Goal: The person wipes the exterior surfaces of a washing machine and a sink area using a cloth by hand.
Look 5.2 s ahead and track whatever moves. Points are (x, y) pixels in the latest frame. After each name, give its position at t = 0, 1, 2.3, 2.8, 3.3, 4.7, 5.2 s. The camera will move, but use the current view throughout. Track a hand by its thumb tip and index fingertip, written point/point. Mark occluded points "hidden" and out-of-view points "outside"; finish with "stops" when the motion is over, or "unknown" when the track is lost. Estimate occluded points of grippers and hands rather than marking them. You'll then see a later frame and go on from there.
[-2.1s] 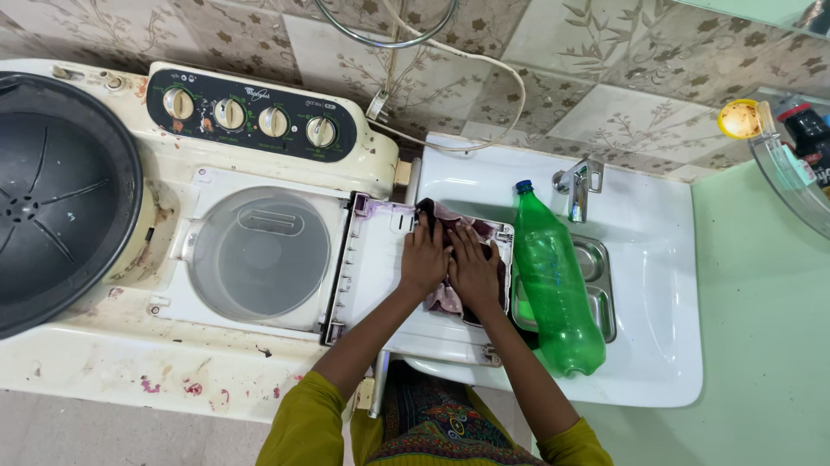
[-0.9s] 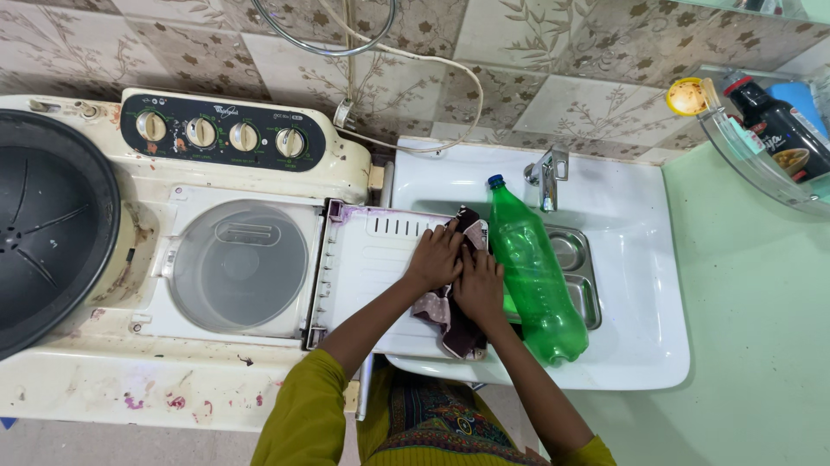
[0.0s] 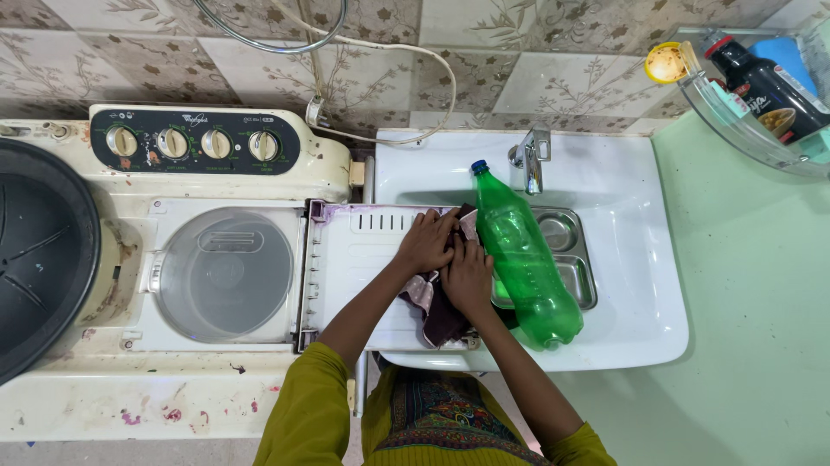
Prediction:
maroon patterned cloth: (444, 277) (422, 252) (444, 276) (442, 273) (435, 320) (438, 305) (435, 303)
left hand: (451, 250)/(455, 216) (440, 227)/(452, 208) (455, 265)/(462, 241) (456, 257)/(466, 236) (448, 307)/(460, 280) (460, 285)/(467, 255) (461, 283)/(465, 256)
right hand: (443, 262)/(458, 234) (428, 280)/(443, 242) (450, 301)/(461, 270) (446, 292)/(461, 260) (445, 326)/(454, 305) (466, 296)/(470, 275) (465, 293)/(470, 269)

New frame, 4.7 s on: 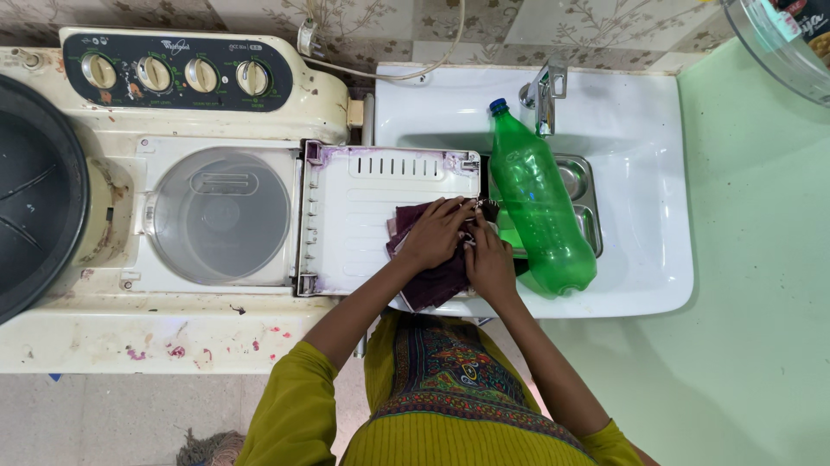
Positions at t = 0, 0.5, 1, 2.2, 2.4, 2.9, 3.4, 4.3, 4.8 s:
maroon patterned cloth: (438, 252) (435, 250) (433, 242) (437, 253) (411, 251) (416, 247) (422, 232) (414, 234) (403, 241)
left hand: (461, 233)/(471, 202) (462, 231)/(469, 203) (447, 226)/(453, 194) (456, 242)/(456, 206) (420, 245)/(419, 210) (449, 267)/(436, 236) (460, 269)/(453, 230) (460, 282)/(450, 231) (455, 290)/(444, 234)
right hand: (467, 244)/(473, 223) (466, 241)/(473, 216) (450, 229)/(455, 204) (455, 254)/(460, 220) (418, 258)/(423, 223) (463, 265)/(457, 254) (471, 269)/(465, 250) (473, 264)/(462, 253) (457, 268)/(456, 268)

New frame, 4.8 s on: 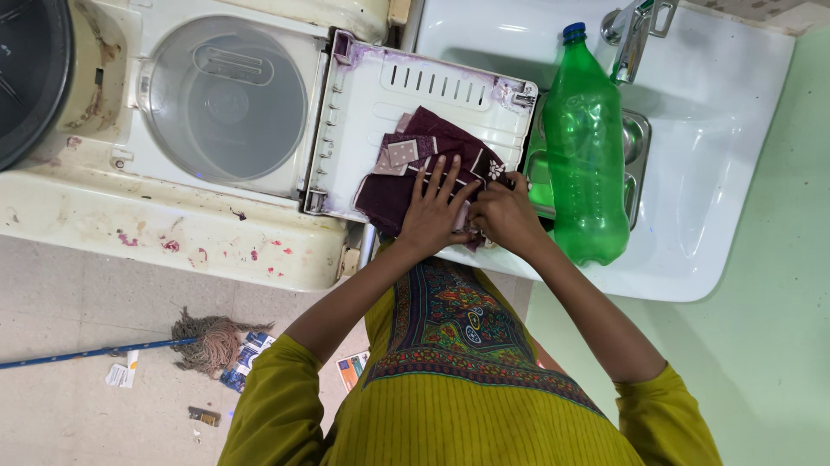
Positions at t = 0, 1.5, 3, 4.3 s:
maroon patterned cloth: (428, 175) (398, 145) (381, 128) (394, 106)
left hand: (470, 241)/(476, 179) (415, 165)/(409, 129) (393, 150)/(381, 108) (394, 120)/(387, 76)
right hand: (479, 221)/(478, 220) (406, 128)/(410, 105) (374, 107)/(369, 74) (389, 99)/(394, 69)

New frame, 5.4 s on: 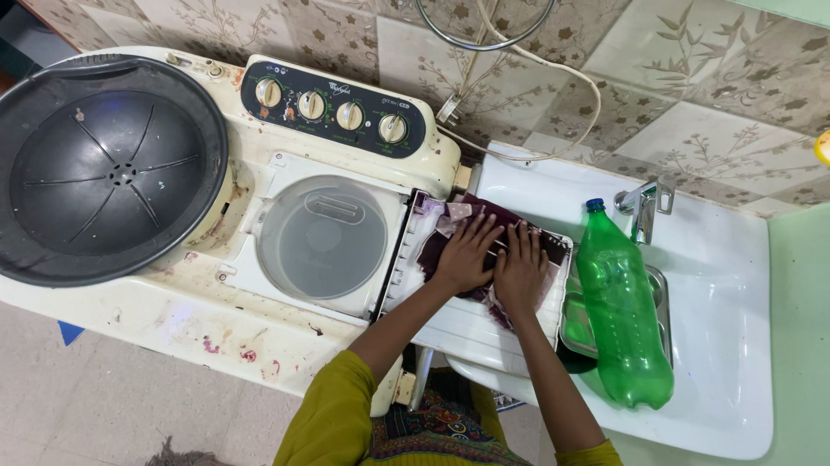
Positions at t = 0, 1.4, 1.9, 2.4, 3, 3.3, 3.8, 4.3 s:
maroon patterned cloth: (493, 255) (514, 261) (449, 303) (480, 277) (459, 289) (487, 291) (472, 337) (462, 353)
left hand: (499, 262)/(499, 225) (522, 261)/(517, 231) (446, 319)/(443, 281) (482, 281)/(481, 251) (461, 301)/(450, 265) (487, 293)/(484, 261) (468, 355)/(460, 320) (449, 364)/(447, 344)
right hand: (501, 252)/(511, 227) (526, 262)/(527, 239) (444, 317)/(455, 286) (484, 280)/(493, 252) (457, 296)/(460, 262) (486, 292)/(495, 263) (465, 347)/(470, 315) (454, 361)/(456, 338)

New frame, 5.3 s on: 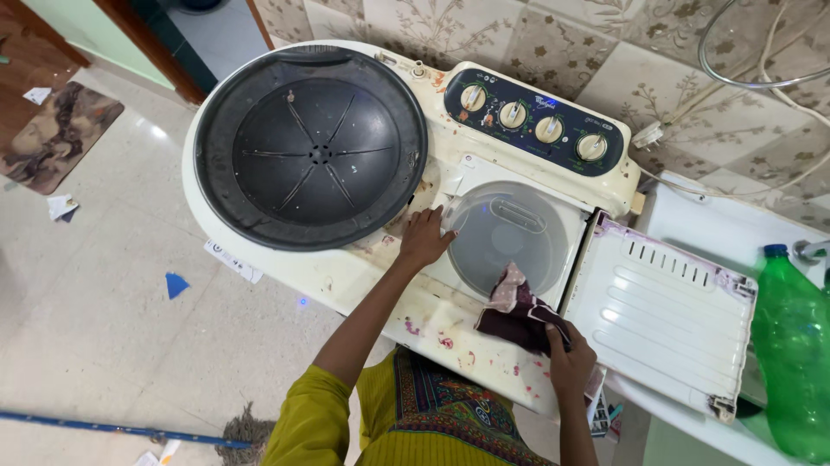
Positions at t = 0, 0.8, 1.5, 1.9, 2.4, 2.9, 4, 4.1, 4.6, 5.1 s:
maroon patterned cloth: (524, 317) (517, 310) (632, 393) outside (691, 459) (725, 424) (654, 302) (630, 326) (619, 315) (623, 283)
clear round spin tub lid: (506, 241) (509, 233) (616, 257) (660, 299) (654, 305) (647, 302) stops
left hand: (456, 233)/(439, 206) (457, 211)/(460, 195) (674, 254)/(683, 205) (752, 350)/(782, 303) (689, 360)/(721, 326) (675, 360)/(703, 330) (625, 366)/(629, 349) (598, 367)/(586, 363) (602, 292)/(604, 256) (610, 256)/(617, 229)
right hand: (551, 327)/(555, 322) (538, 326)/(549, 322) (643, 418)/(657, 396) outside outside (744, 461)/(763, 445) (673, 330)/(690, 315) (631, 316)/(638, 303) (607, 307)/(617, 283) (615, 267)/(623, 241)

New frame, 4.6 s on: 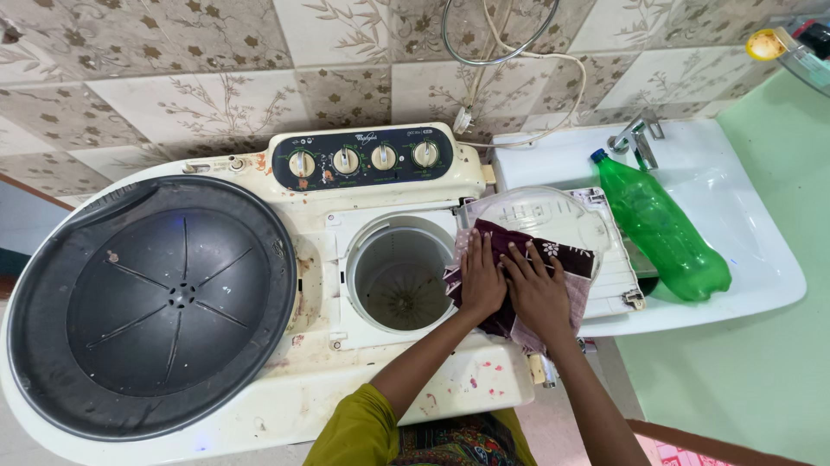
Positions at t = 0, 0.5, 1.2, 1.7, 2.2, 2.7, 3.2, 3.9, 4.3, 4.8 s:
maroon patterned cloth: (521, 278) (510, 249) (519, 246) (493, 237) (520, 232) (509, 236) (524, 235) (572, 259) (571, 261) (526, 259)
left hand: (499, 264)/(484, 235) (488, 232)/(480, 207) (496, 242)/(475, 220) (469, 229)/(450, 206) (496, 228)/(480, 196) (477, 233)/(460, 207) (504, 215)/(495, 191) (580, 238)/(582, 226) (567, 245)/(569, 224) (500, 247)/(495, 225)
right hand: (508, 280)/(504, 256) (496, 241)/(488, 216) (504, 248)/(489, 220) (464, 215)/(461, 204) (498, 204)/(491, 189) (470, 214)/(468, 201) (512, 196)/(507, 184) (586, 245)/(590, 229) (575, 243)/(583, 224) (506, 242)/(502, 215)

